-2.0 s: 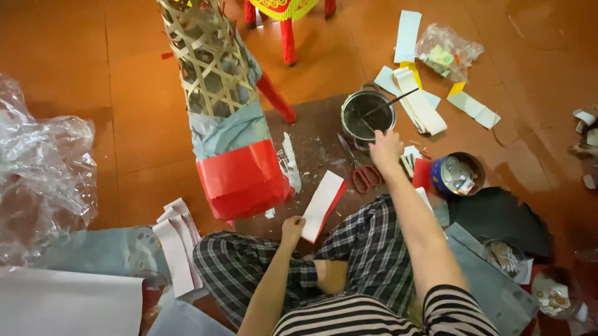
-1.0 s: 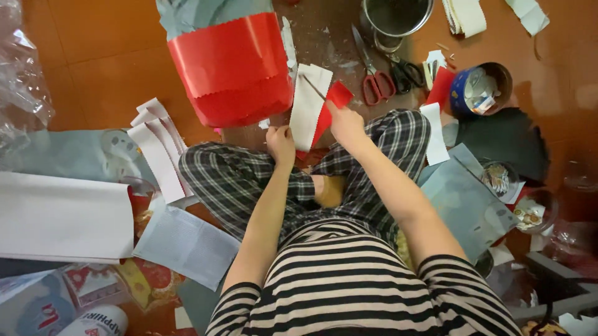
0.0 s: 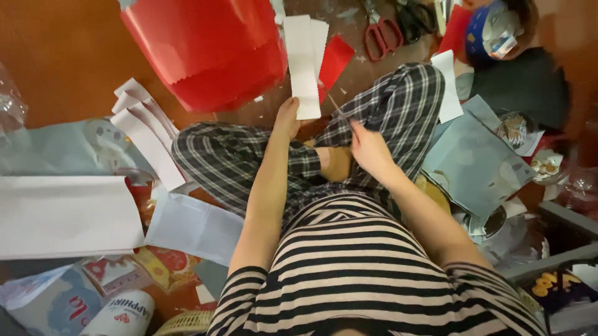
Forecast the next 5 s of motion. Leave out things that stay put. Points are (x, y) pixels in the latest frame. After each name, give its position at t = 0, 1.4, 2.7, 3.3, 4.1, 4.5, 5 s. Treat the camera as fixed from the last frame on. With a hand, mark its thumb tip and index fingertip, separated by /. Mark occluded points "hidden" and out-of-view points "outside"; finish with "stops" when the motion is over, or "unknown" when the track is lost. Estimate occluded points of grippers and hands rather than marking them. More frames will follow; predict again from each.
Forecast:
thin glue brush: (335, 103) outside outside stops
red paper strip with white back: (302, 67) (312, 66) outside outside outside outside outside
left hand: (297, 93)/(296, 95) (317, 98)/(319, 93) (103, 33)/(65, 13) (125, 6)/outside (160, 4)/outside (176, 15)/outside outside
right hand: (353, 138)/(347, 121) outside outside outside outside outside (305, 10)/outside

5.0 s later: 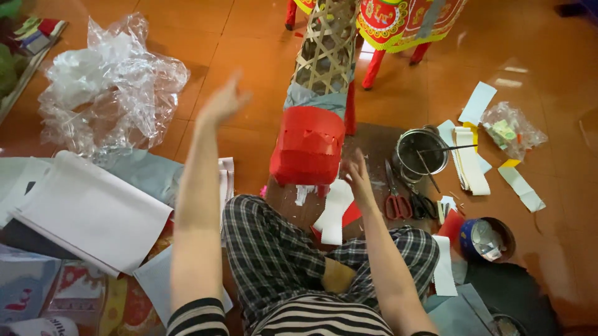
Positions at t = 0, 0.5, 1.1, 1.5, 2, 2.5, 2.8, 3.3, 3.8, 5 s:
thin glue brush: (428, 171) (428, 171) (423, 158) (414, 163) (375, 179) (335, 195) (337, 232) (350, 210) hidden (409, 168)
left hand: (253, 94)/(241, 70) (317, 129)/(312, 132) (331, 237)/(310, 223) (323, 230)/(316, 219) (329, 226)/(317, 219) (326, 232)/(318, 230) (323, 218)/(327, 222) (323, 224)/(324, 227) (322, 220)/(323, 219) (324, 225)/(329, 223)
right hand: (349, 165)/(357, 150) (340, 210)/(343, 207) (403, 184)/(402, 173) (420, 195)/(414, 183) (383, 219)/(380, 212) (349, 242)/(346, 227) (351, 278)/(348, 267) (353, 252)/(352, 242) (355, 216)/(354, 205) (332, 242)/(329, 238)

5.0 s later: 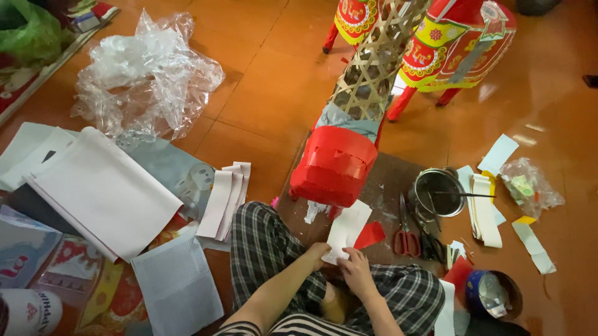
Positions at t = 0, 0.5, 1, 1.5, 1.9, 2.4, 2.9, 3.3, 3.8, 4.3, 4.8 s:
red paper strip with white back: (345, 233) (344, 233) (345, 231) (345, 230) (345, 229) (345, 227) (346, 227) (345, 220) stops
red paper strip with white back: hidden hidden hidden hidden hidden hidden hidden (340, 251) (340, 249) (340, 246) (344, 233)
left hand: (333, 247)/(339, 245) (331, 244)/(338, 244) (333, 243)/(339, 241) (331, 242)/(331, 234) (330, 243)/(329, 232) (330, 242)/(328, 233) (331, 242)/(330, 232) (327, 239)/(327, 231) (329, 243)/(337, 233) (331, 240)/(330, 238) (329, 229)/(326, 225)
right hand: (339, 265)/(337, 260) (340, 264)/(340, 260) (341, 263)/(341, 260) (339, 261)/(342, 259) (339, 259)/(341, 258) (338, 259)/(341, 258) (340, 258)/(342, 257) (343, 256)/(343, 244) (344, 255)/(343, 239) (339, 255)/(338, 239) (335, 260)/(336, 243)

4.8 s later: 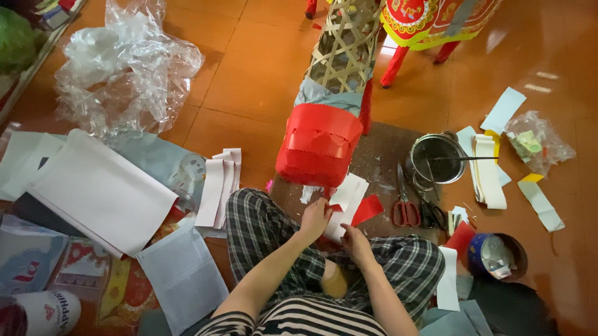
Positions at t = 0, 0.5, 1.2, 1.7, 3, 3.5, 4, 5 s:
red paper strip with white back: (344, 197) (350, 197) (359, 209) (359, 213) (336, 175) (344, 99) (342, 101) (338, 97)
red paper strip with white back: (344, 216) (349, 205) (355, 201) stops
left hand: (331, 210)/(327, 206) (350, 204)/(350, 200) (349, 208)/(352, 204) (349, 218)/(351, 213) (284, 175)/(283, 171) (291, 70)/(293, 89) (306, 93)/(302, 106) (313, 96)/(315, 97)
right hand: (341, 239)/(341, 223) (331, 238)/(334, 233) (333, 235)/(335, 228) (353, 222)/(355, 226) (385, 177)/(388, 174) (403, 104)/(395, 104) (381, 104)/(382, 97) (368, 109)/(371, 96)

